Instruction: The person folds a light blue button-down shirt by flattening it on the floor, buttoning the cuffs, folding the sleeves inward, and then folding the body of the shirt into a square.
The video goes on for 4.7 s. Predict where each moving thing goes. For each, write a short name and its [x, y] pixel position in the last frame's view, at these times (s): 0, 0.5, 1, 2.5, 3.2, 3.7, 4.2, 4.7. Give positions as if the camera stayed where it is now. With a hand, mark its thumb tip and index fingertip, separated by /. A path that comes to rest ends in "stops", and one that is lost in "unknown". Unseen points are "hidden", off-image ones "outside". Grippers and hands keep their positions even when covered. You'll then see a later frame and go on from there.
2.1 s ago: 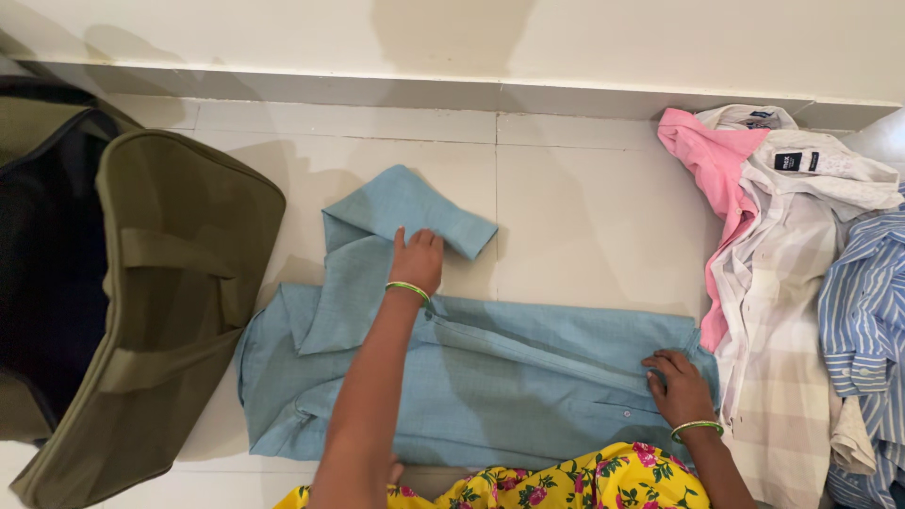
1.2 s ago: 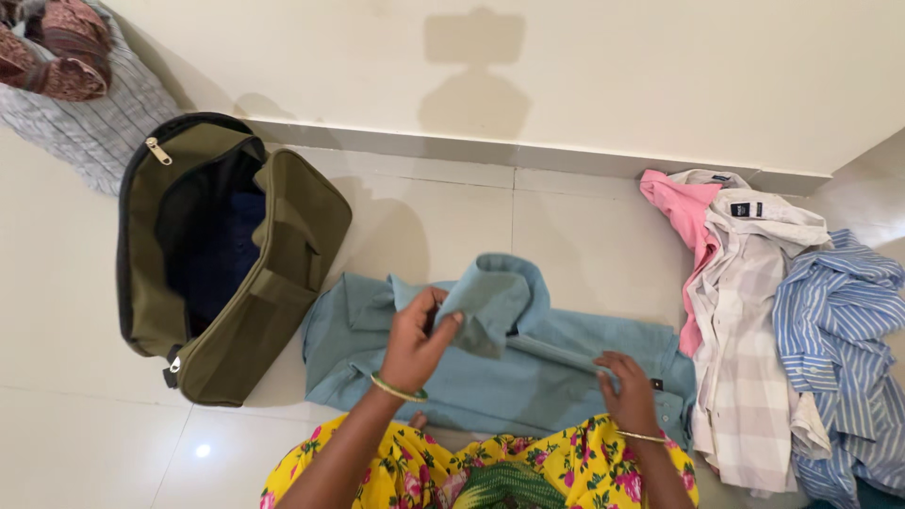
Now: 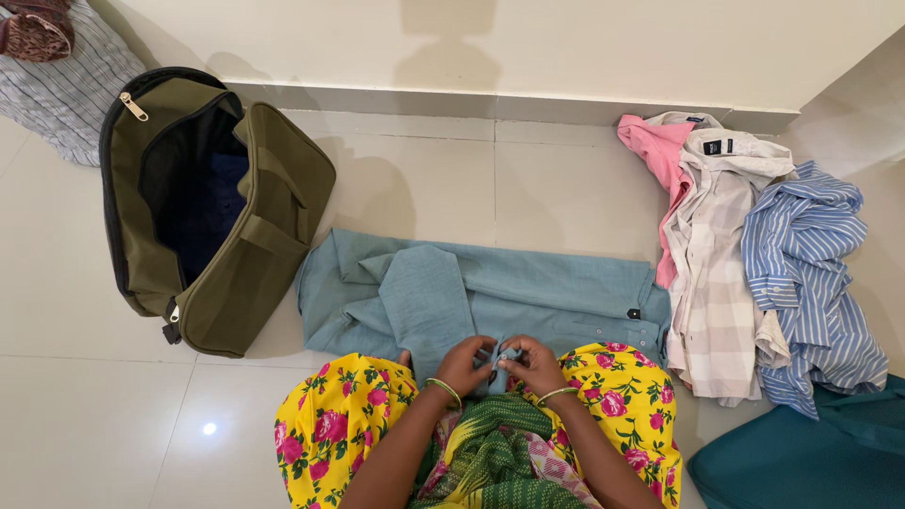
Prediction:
left hand: [492, 365]/[492, 343] [480, 339]/[477, 340] [489, 349]/[487, 344] [486, 360]/[484, 352] [487, 358]/[484, 351] [490, 361]/[486, 355] stops
right hand: [503, 363]/[510, 354] [499, 357]/[498, 352] [495, 362]/[492, 365] [492, 364]/[495, 354] stops

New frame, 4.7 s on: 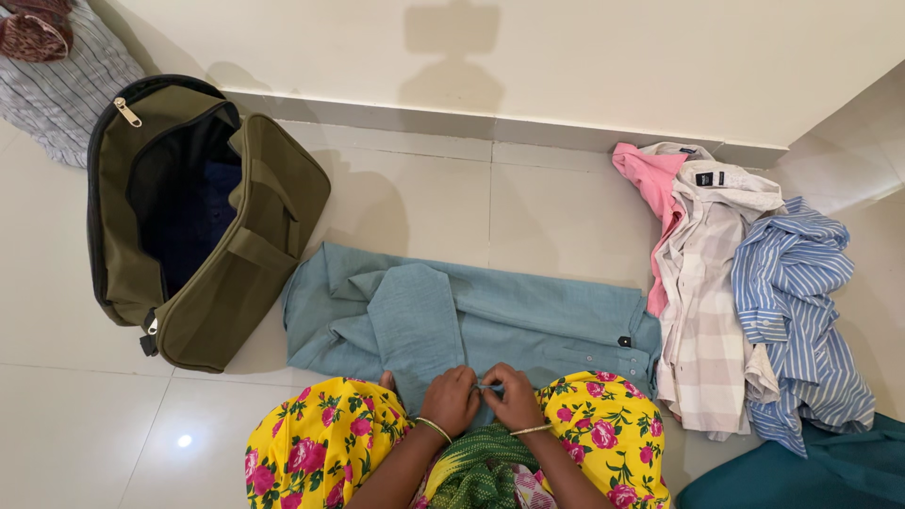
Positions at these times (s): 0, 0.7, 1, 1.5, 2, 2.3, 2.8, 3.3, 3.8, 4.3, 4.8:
left hand: [476, 392]/[471, 383] [477, 395]/[471, 389] [477, 396]/[474, 391] [474, 380]/[476, 380] [478, 385]/[480, 385] [477, 384]/[479, 384] stops
right hand: [485, 389]/[488, 383] [485, 388]/[487, 381] [487, 393]/[487, 385] [483, 387]/[486, 381] [484, 389]/[482, 378] [482, 386]/[482, 376] [481, 377]/[489, 361] [482, 379]/[494, 370] stops

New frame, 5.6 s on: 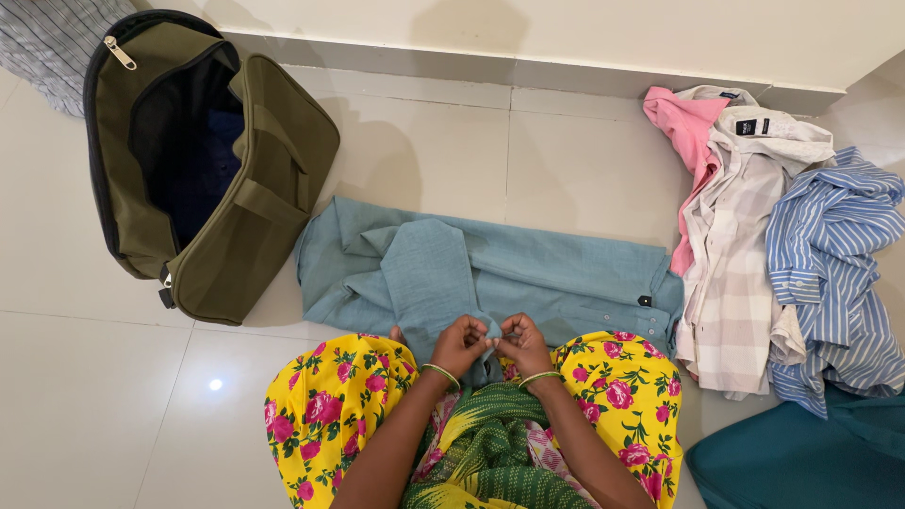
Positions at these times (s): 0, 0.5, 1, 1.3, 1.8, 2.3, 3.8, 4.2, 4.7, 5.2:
left hand: [491, 342]/[484, 332] [489, 335]/[484, 327] [488, 336]/[482, 326] [483, 332]/[476, 320] [495, 350]/[482, 332] [488, 347]/[479, 341] [491, 335]/[475, 313] [499, 358]/[479, 307] [485, 337]/[476, 325] [489, 361]/[495, 343]
right hand: [496, 339]/[504, 327] [504, 334]/[506, 309] [503, 333]/[505, 318] [515, 334]/[520, 332] [525, 323]/[533, 324] [522, 329]/[529, 331] [519, 332]/[523, 326] [516, 337]/[520, 331] [527, 325]/[542, 306] [514, 352]/[530, 299]

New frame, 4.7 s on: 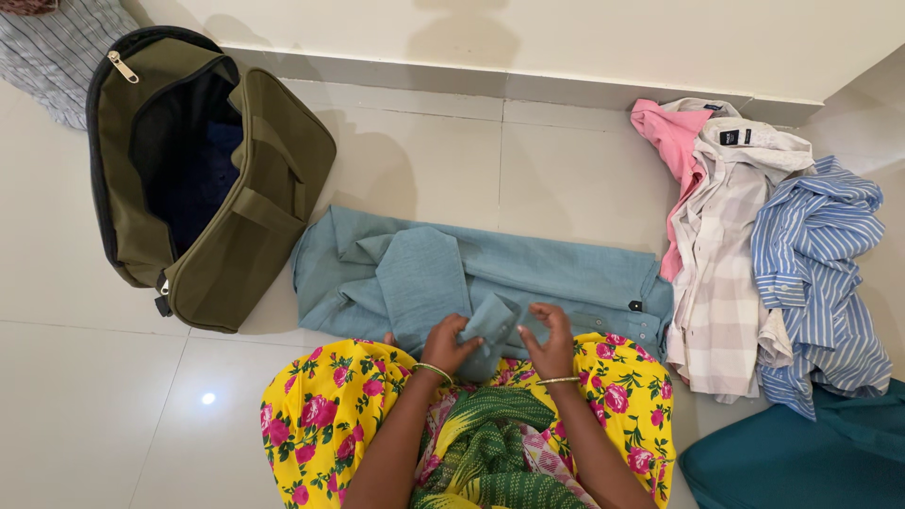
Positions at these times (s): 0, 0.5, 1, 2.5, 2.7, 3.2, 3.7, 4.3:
left hand: [480, 340]/[471, 329] [484, 364]/[491, 347] [469, 408]/[482, 395] [410, 256]/[406, 257] [405, 251]/[398, 253] [376, 262]/[374, 253] [369, 243]/[368, 239] [370, 232]/[362, 218]
right hand: [521, 328]/[536, 309] [508, 355]/[524, 301] [507, 441]/[500, 411] [689, 290]/[687, 287] [702, 294]/[701, 280] [658, 288]/[660, 281] [656, 282]/[661, 273] [640, 288]/[658, 272]

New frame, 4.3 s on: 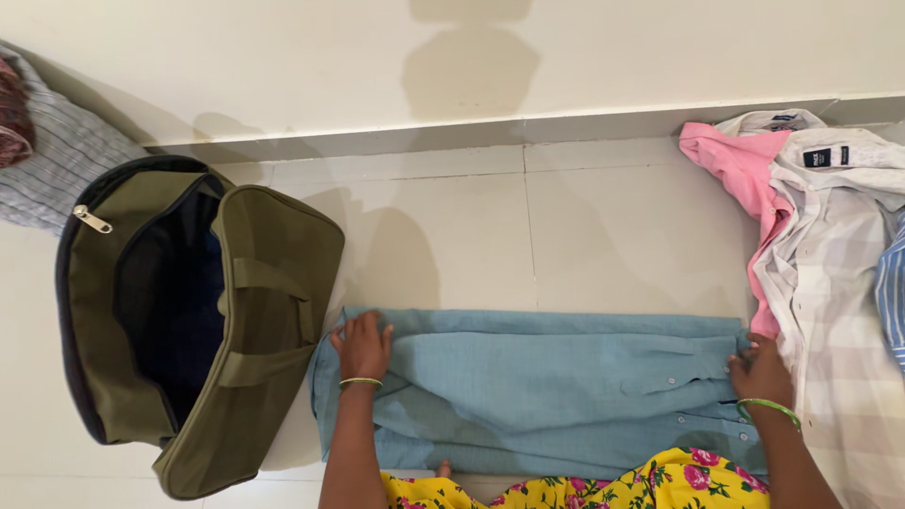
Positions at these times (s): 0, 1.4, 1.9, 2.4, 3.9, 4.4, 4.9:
light blue button-down shirt: [540, 394] [537, 392] [537, 387] [530, 384] [553, 323] [537, 315] [497, 292]
left hand: [388, 329]/[377, 314] [368, 329]/[338, 306] [369, 322]/[345, 298] [397, 305]/[360, 281] [527, 317]/[517, 266] [521, 334]/[483, 304] [482, 314]/[452, 277]
right hand: [729, 354]/[750, 331] [618, 405]/[611, 355] [621, 402]/[615, 349] [620, 400]/[615, 343] [627, 389]/[625, 320] [607, 386]/[613, 321] [551, 373]/[577, 313]

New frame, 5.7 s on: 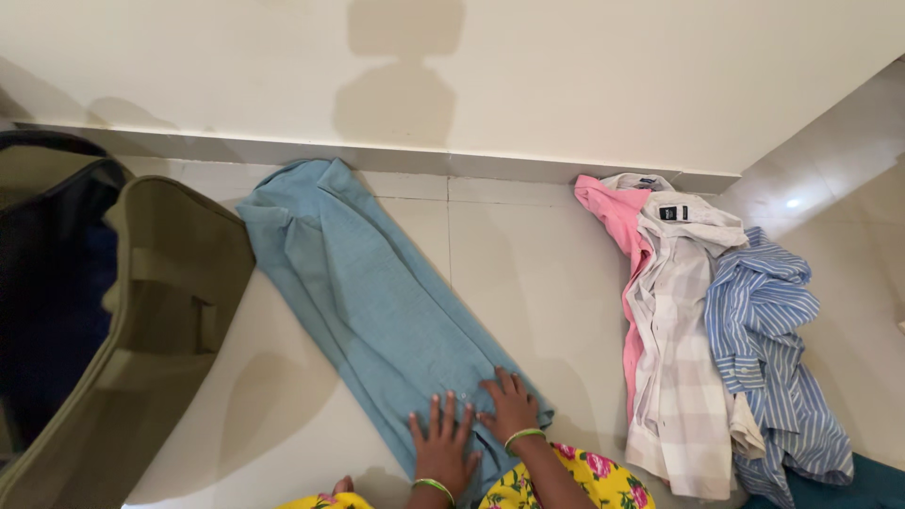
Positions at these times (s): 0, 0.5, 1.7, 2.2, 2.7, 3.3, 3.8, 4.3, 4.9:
light blue button-down shirt: [390, 320] [398, 323] [403, 322] [399, 325] [402, 327] [405, 331] [399, 330] [384, 303] [378, 301]
left hand: [479, 453]/[465, 404] [434, 437]/[386, 424] [477, 485]/[451, 483] [469, 481]/[447, 468] [468, 476]/[454, 457] [450, 487]/[432, 461] [434, 469]/[429, 454] [384, 389]/[379, 383] [396, 420]/[351, 416]
right hand: [481, 419]/[483, 386] [530, 384]/[565, 363] [520, 413]/[528, 399] [521, 413]/[537, 394] [529, 414]/[551, 383] [533, 422]/[544, 397] [524, 409]/[533, 388] [484, 332]/[493, 328] [490, 369]/[501, 350]

